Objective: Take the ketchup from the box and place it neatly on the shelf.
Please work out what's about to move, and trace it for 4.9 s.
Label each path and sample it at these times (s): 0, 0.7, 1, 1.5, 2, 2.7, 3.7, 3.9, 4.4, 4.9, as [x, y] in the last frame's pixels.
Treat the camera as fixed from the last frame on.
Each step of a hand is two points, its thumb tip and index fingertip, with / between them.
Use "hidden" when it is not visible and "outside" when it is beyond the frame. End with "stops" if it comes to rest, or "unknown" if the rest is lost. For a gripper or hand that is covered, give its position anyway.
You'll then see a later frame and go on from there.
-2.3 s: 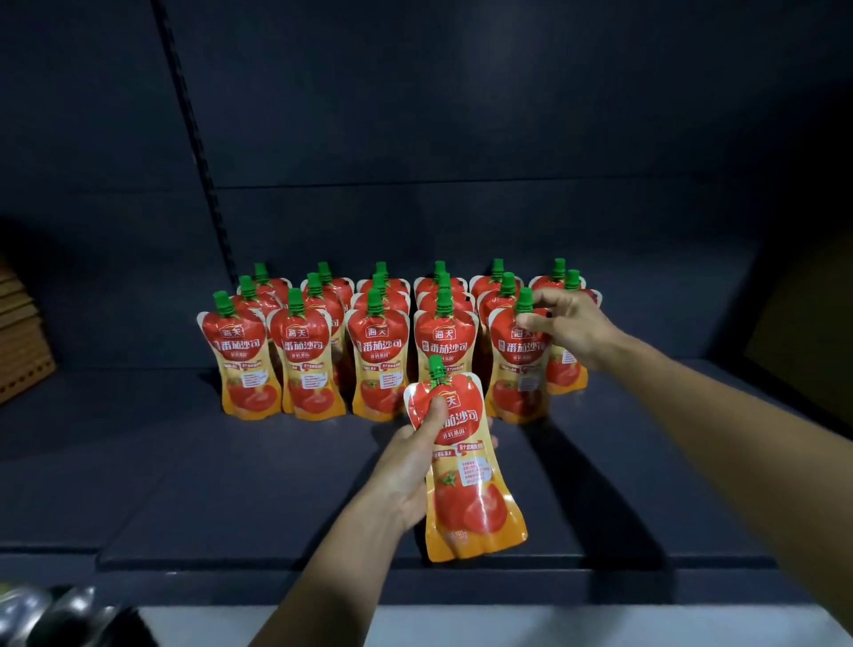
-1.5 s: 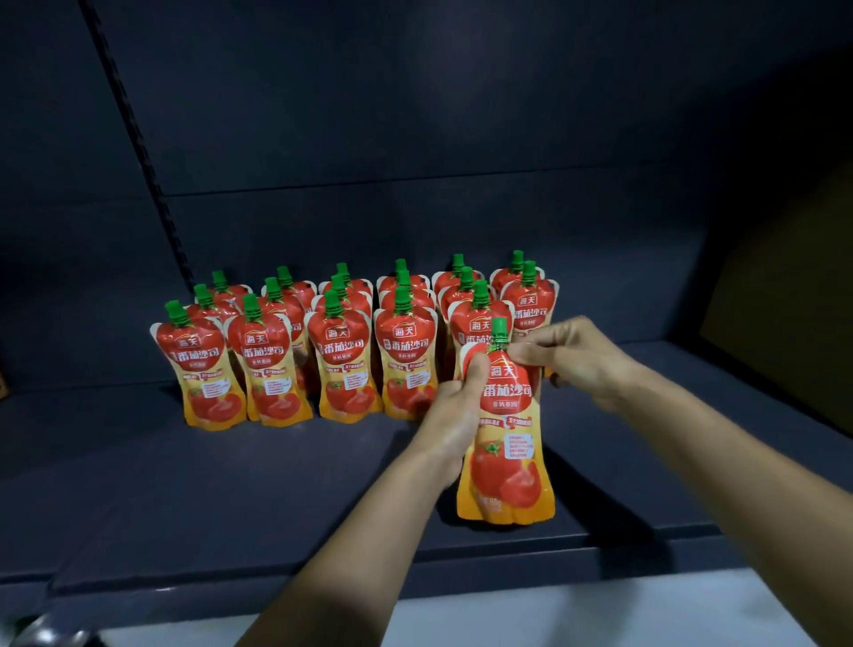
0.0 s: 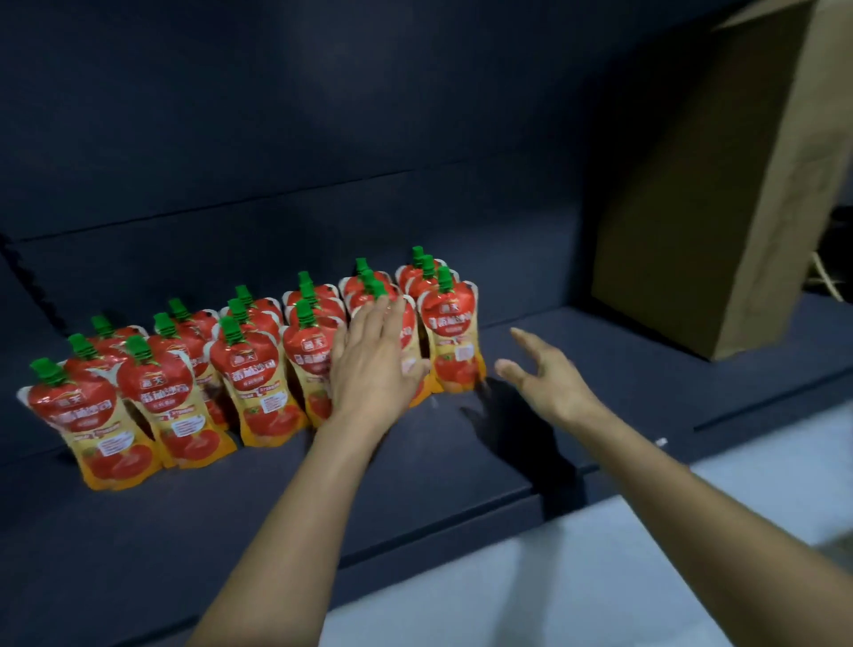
red ketchup pouch with green cap: hidden hidden hidden hidden hidden outside outside outside [224, 606] [115, 540]
red ketchup pouch with green cap: hidden hidden hidden hidden outside hidden hidden outside [287, 625] [176, 499]
left hand: [427, 354]/[395, 289] outside unknown
right hand: [496, 364]/[513, 328] outside unknown

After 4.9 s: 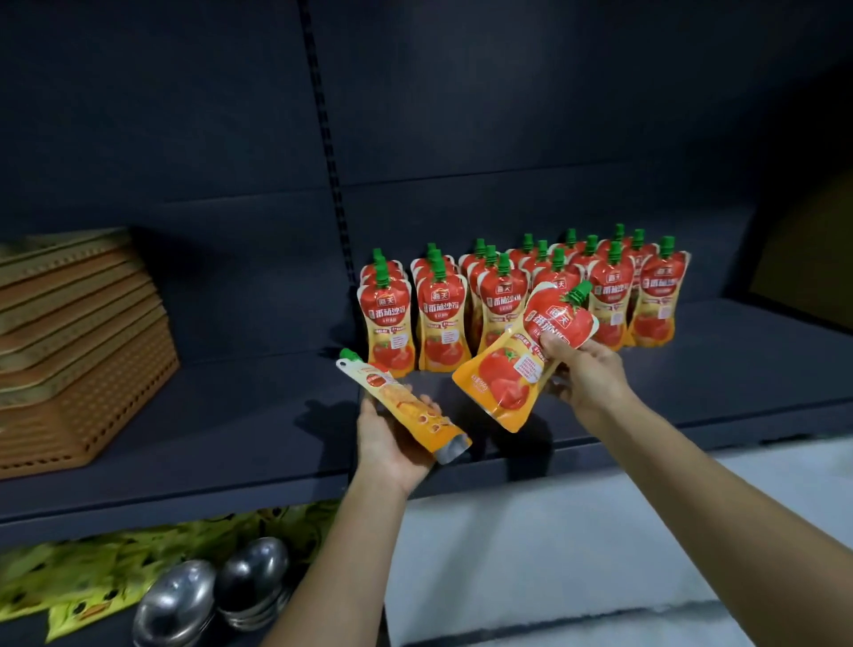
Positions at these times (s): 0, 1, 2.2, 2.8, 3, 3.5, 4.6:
red ketchup pouch with green cap: [405, 407] [388, 351] [382, 347] stops
red ketchup pouch with green cap: [528, 358] [460, 341] stops
left hand: [380, 380]/[415, 387] [393, 328]/[379, 312] [418, 437]/[382, 403] outside outside outside outside
right hand: [541, 336]/[543, 338] [467, 338]/[467, 333] [508, 437]/[510, 404] outside outside unknown

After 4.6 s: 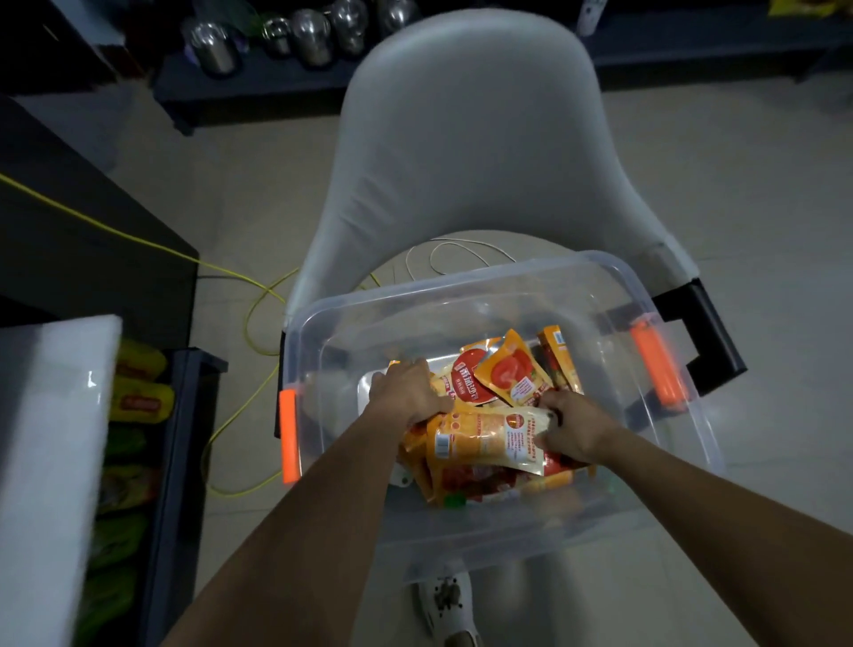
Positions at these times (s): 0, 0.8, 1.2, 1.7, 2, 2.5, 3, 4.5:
red ketchup pouch with green cap: [424, 384] [354, 586] hidden hidden hidden hidden hidden hidden
red ketchup pouch with green cap: [490, 438] outside hidden hidden hidden hidden hidden hidden
left hand: [456, 400]/[426, 372] outside/[376, 625] unknown
right hand: [537, 440]/[536, 419] [660, 582]/outside unknown

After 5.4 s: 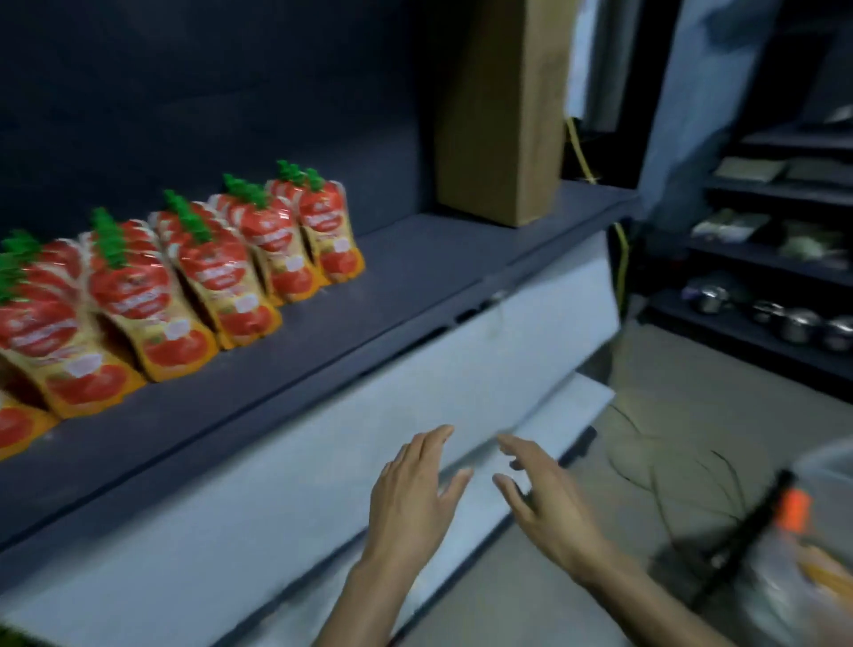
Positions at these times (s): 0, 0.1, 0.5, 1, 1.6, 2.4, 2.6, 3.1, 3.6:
red ketchup pouch with green cap: hidden hidden hidden outside outside outside outside outside [596, 430]
red ketchup pouch with green cap: hidden hidden hidden outside outside outside outside [792, 466] [509, 371]
left hand: [470, 461]/[454, 418] [549, 500]/[531, 456] outside/[827, 579] outside outside outside outside outside/[821, 460] [543, 379]/[531, 364]
right hand: [495, 476]/[493, 437] [581, 515]/[579, 472] outside outside outside outside outside outside [584, 442]/[571, 423]

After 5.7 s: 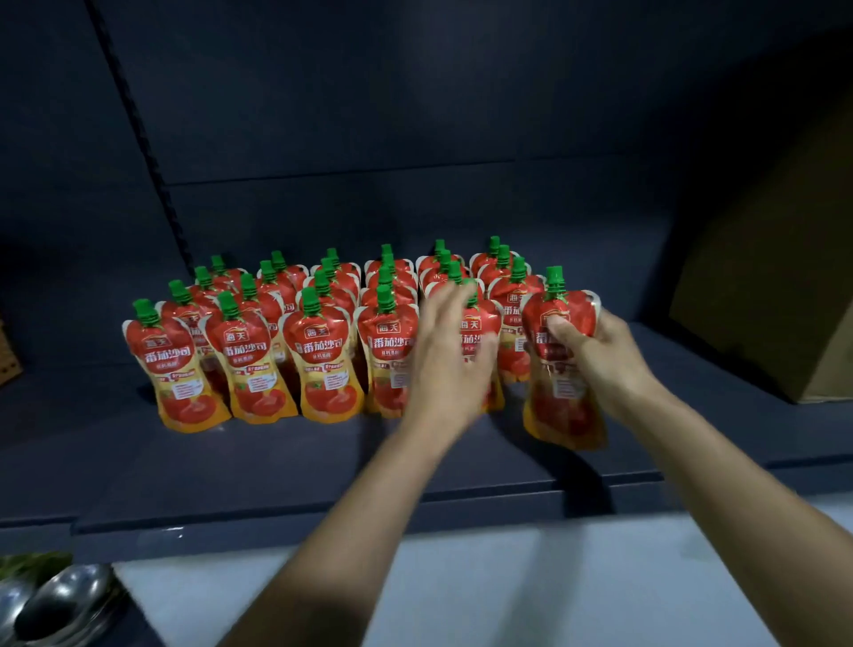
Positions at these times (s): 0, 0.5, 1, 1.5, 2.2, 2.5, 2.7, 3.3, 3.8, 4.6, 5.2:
red ketchup pouch with green cap: [562, 367] [543, 357] [535, 348] stops
left hand: [491, 328]/[473, 274] [473, 308]/[477, 286] [475, 303]/[476, 275] [474, 307]/[474, 273] [605, 535]/[595, 469] outside outside unknown
right hand: [547, 315]/[543, 315] [554, 330]/[553, 323] [548, 319]/[544, 317] [546, 330]/[550, 303] [673, 595]/[680, 542] outside outside unknown

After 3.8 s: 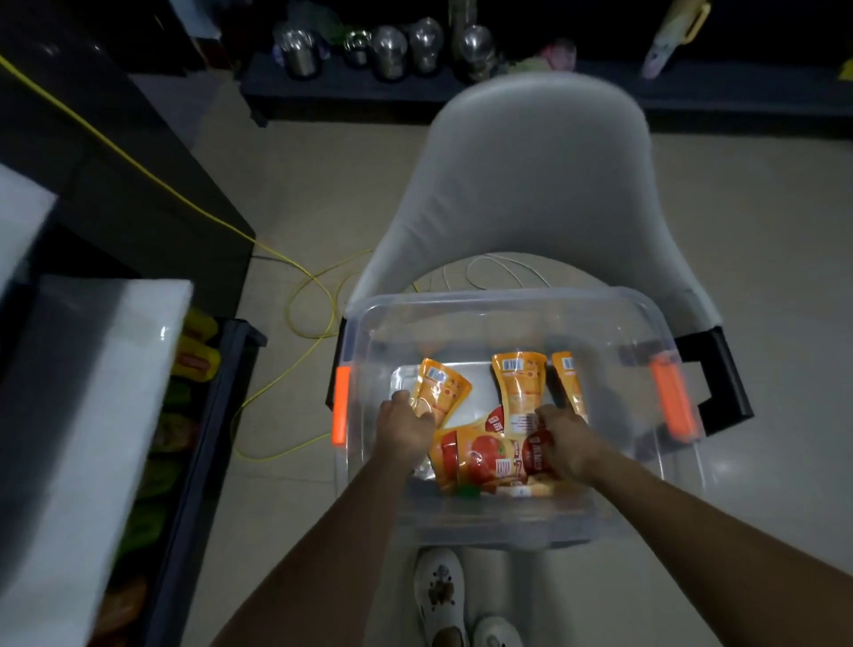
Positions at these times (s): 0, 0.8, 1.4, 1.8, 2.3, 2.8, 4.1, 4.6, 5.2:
red ketchup pouch with green cap: [504, 456] [523, 454] outside hidden hidden hidden hidden hidden hidden
red ketchup pouch with green cap: [433, 398] [443, 391] outside hidden hidden hidden hidden hidden hidden
left hand: [430, 415]/[408, 394] [427, 408]/[417, 397] outside unknown
right hand: [540, 450]/[533, 426] [555, 439]/[540, 433] outside unknown

